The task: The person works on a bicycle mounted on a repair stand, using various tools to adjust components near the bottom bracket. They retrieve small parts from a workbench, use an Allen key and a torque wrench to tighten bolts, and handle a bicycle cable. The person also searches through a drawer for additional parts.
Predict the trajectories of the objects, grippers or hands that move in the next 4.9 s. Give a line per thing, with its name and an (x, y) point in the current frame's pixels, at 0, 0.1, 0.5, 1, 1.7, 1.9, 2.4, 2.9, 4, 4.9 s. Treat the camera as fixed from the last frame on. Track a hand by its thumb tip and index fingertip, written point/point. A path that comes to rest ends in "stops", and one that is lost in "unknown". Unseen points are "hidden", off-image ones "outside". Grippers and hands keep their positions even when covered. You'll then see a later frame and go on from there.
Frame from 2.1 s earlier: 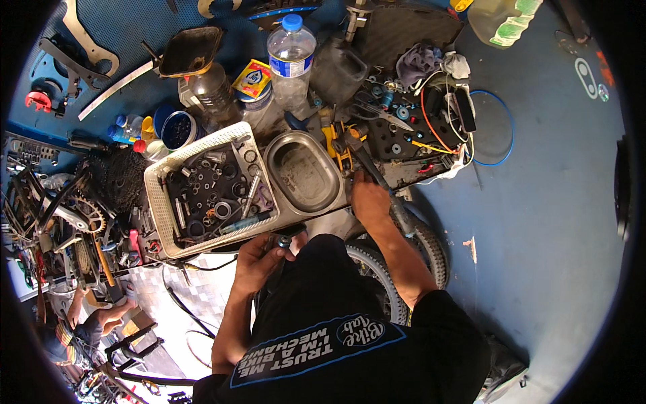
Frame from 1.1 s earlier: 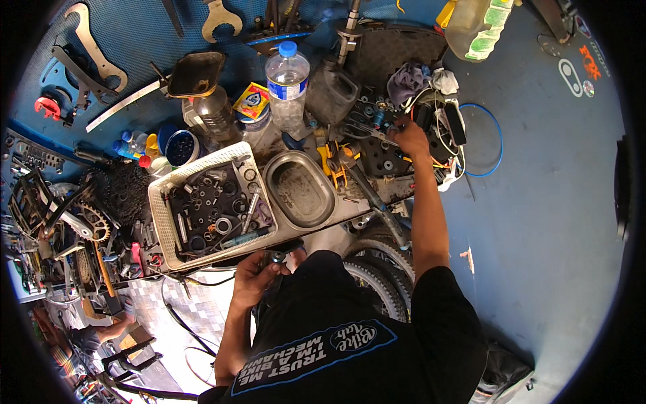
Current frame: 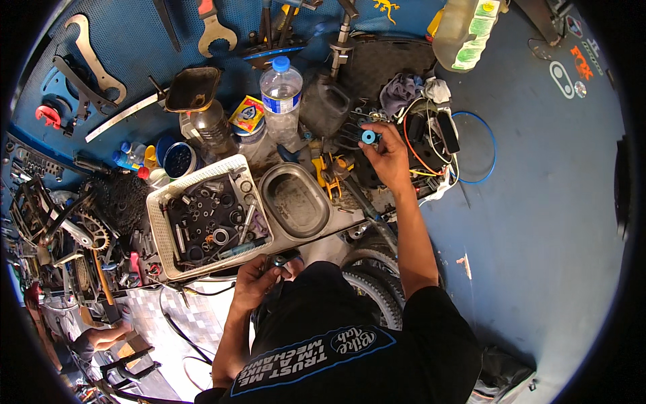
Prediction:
threaded metal press bolt: (287, 256) (287, 255) (285, 255) (281, 257) (285, 254) (284, 255) (282, 256) (280, 259) (212, 366) outside
blue bearing press adapter: (368, 136) (369, 138) (374, 144) (386, 128) (389, 128) (389, 129) hidden hidden (211, 363) outside
blue bearing press adapter: hidden hidden (381, 173) hidden hidden hidden hidden hidden (208, 357) hidden
left hand: (279, 269)/(280, 267) (280, 267)/(281, 264) (276, 267)/(277, 265) (271, 268)/(272, 265) (275, 266)/(275, 265) (274, 266)/(273, 265) (271, 270)/(273, 265) (270, 275)/(273, 269) (217, 368)/(213, 364) outside
right hand: (363, 145)/(365, 126) (363, 147)/(366, 127) (388, 143)/(367, 132) (379, 133)/(388, 122) (384, 136)/(393, 131) (379, 130)/(383, 121) (360, 125)/(370, 119) (371, 113)/(372, 110) (208, 368)/(211, 362) outside

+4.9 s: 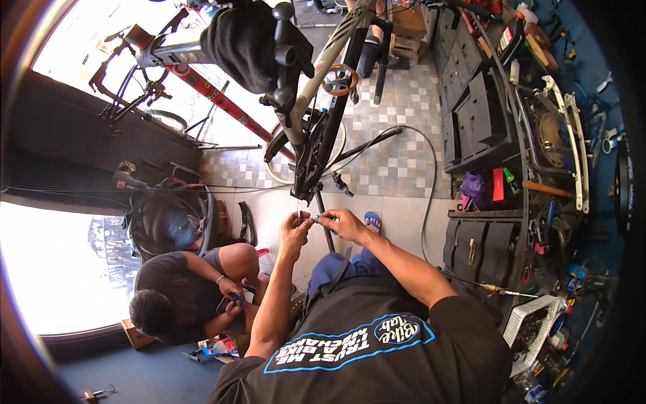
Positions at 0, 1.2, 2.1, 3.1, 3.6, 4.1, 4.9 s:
threaded metal press bolt: (300, 212) (294, 189) (297, 189) (281, 207) (278, 205) stops
blue bearing press adapter: (316, 218) hidden hidden hidden (300, 216) hidden hidden
blue bearing press adapter: hidden hidden hidden hidden (289, 210) (280, 202) (277, 197)
left hand: (312, 219)/(308, 216) (297, 191)/(299, 193) (299, 191)/(304, 190) (286, 213)/(291, 206) (285, 208)/(291, 204) (278, 198)/(286, 198) (277, 190)/(284, 192)
right hand: (320, 221)/(319, 222) (317, 202)/(321, 199) (317, 203)/(323, 203) (297, 209)/(293, 210) (304, 206)/(294, 207) (301, 211)/(296, 211) (296, 211)/(289, 219)

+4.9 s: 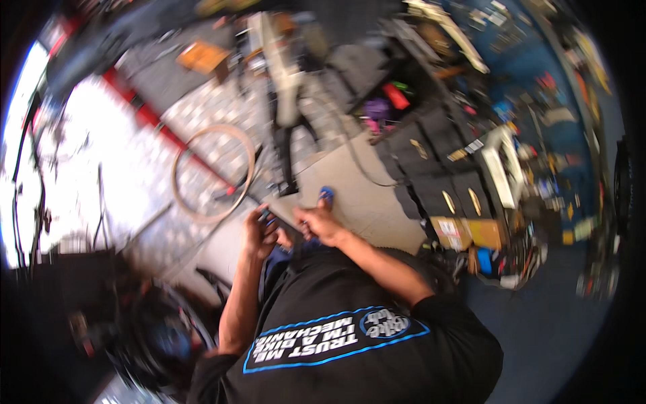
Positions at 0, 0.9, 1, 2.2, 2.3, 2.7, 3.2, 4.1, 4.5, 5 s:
threaded metal press bolt: (266, 218) (425, 213) (432, 213) (438, 214) (438, 214) hidden hidden (277, 204) stops
blue bearing press adapter: (264, 214) (425, 209) (432, 210) hidden hidden hidden hidden hidden hidden hidden
left hand: (260, 208)/(267, 205) (429, 193)/(425, 203) (436, 197)/(432, 206) (440, 206)/(443, 208) (442, 205)/(444, 208) (452, 202)/(446, 209) (351, 204)/(346, 209) (278, 206)/(282, 208) (280, 204)/(285, 205) (276, 206)/(280, 209)
right hand: (296, 208)/(293, 223) (506, 231)/(503, 237) (507, 231)/(503, 238) (501, 237)/(503, 240) (503, 237)/(504, 240) (492, 210)/(494, 207) (358, 210)/(362, 202) (305, 184)/(304, 190) (306, 185)/(305, 192) (301, 190)/(304, 191)

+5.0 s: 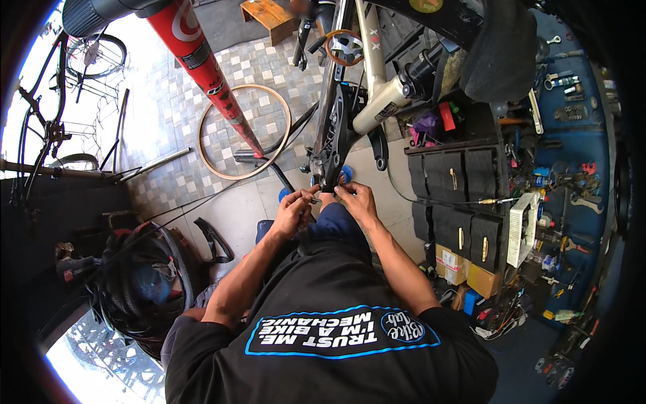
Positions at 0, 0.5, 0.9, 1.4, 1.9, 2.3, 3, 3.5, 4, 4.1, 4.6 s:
threaded metal press bolt: (313, 198) (305, 192) (306, 188) (298, 196) (309, 196) (311, 198) (308, 202) (306, 207) stops
blue bearing press adapter: hidden hidden hidden (354, 200) (336, 201) (329, 198) (311, 202) (305, 207) stops
blue bearing press adapter: hidden hidden hidden (355, 211) (348, 213) (341, 215) (334, 208) (331, 209) (328, 209) (331, 205) (320, 206)
left hand: (308, 197)/(311, 201) (300, 190)/(305, 193) (302, 186)/(306, 187) (292, 193)/(297, 191) (308, 193)/(311, 195) (309, 201)/(311, 198) (306, 206)/(306, 198) (312, 215)/(307, 202) (305, 213)/(307, 202) (303, 212)/(305, 201) (304, 214)/(309, 205)
right hand: (337, 188)/(339, 189) (340, 187)/(341, 187) (345, 186)/(342, 188) (355, 200)/(346, 192) (339, 203)/(331, 194) (335, 199)/(328, 192) (318, 205)/(314, 197) (317, 206)/(316, 204) (323, 208)/(321, 199) (326, 208)/(324, 195) (321, 213)/(322, 194)

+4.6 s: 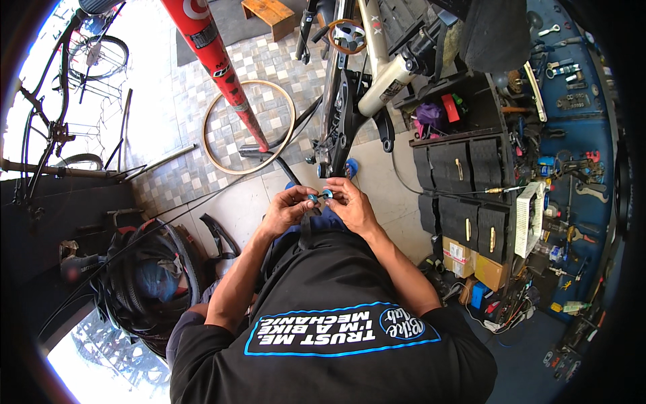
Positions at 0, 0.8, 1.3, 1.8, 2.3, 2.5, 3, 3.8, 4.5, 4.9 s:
threaded metal press bolt: (318, 196) (313, 197) (319, 201) (320, 200) (321, 199) (320, 198) (318, 201) (305, 184) (313, 194) (310, 192)
blue bearing press adapter: (313, 198) (312, 197) (318, 201) (317, 200) (318, 199) (317, 198) (316, 202) (303, 185) (309, 195) (306, 193)
blue bearing press adapter: (327, 194) (319, 198) (324, 201) (323, 201) (324, 199) (323, 198) (321, 202) (308, 182) (315, 193) (311, 192)
blue bearing press adapter: hidden hidden hidden hidden (297, 218) (300, 217) (299, 221) (314, 203) (321, 192) (316, 192)
left hand: (311, 202)/(315, 193) (307, 196)/(312, 196) (315, 203)/(320, 197) (315, 202)/(320, 195) (294, 183)/(319, 193) (308, 195)/(320, 195) (306, 203)/(318, 193) (293, 186)/(303, 175) (301, 194)/(310, 185) (299, 194)/(305, 192)
right hand: (328, 201)/(328, 182) (318, 207)/(324, 193) (322, 209)/(326, 195) (329, 204)/(329, 198) (332, 199)/(333, 197) (331, 197)/(333, 196) (329, 197)/(328, 196) (316, 207)/(315, 196) (320, 203)/(323, 187) (312, 203)/(319, 186)

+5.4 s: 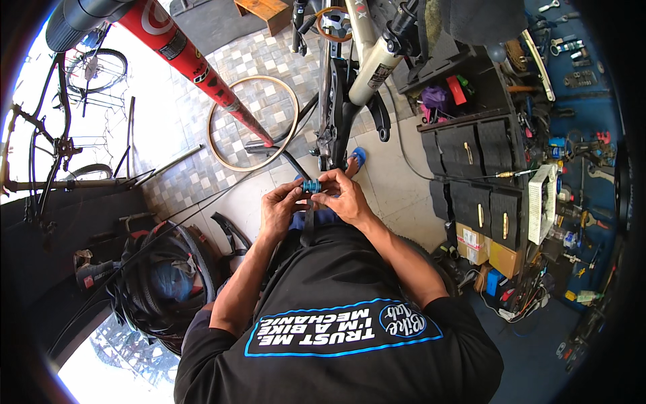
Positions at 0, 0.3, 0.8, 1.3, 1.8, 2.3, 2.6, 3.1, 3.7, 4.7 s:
threaded metal press bolt: (311, 187) (309, 187) (307, 189) (313, 184) (312, 169) (311, 166) (312, 165) (313, 167) (316, 168) (318, 172)
blue bearing press adapter: (307, 187) (305, 187) (304, 189) (310, 183) (308, 168) (307, 165) (307, 164) (309, 166) (311, 167) (313, 172)
blue bearing press adapter: (312, 186) (310, 187) (309, 189) (315, 184) (314, 169) (313, 166) (314, 167) (314, 167) (315, 168) (317, 172)
blue bearing press adapter: (317, 186) (315, 187) (313, 190) (319, 186) (318, 169) (317, 167) (318, 167) (319, 168) (319, 168) (321, 173)
left hand: (298, 188)/(303, 181) (297, 188)/(301, 185) (297, 189)/(301, 190) (309, 185)/(307, 182) (307, 167)/(303, 167) (309, 164)/(305, 165) (312, 164)/(306, 164) (315, 164)/(307, 165) (303, 166)/(305, 166) (304, 173)/(305, 173)
right hand: (314, 196)/(321, 181) (312, 199)/(319, 182) (308, 201)/(314, 182) (320, 195)/(323, 179) (349, 165)/(348, 162) (346, 163)/(343, 165) (346, 164)/(344, 165) (346, 164)/(343, 167) stops

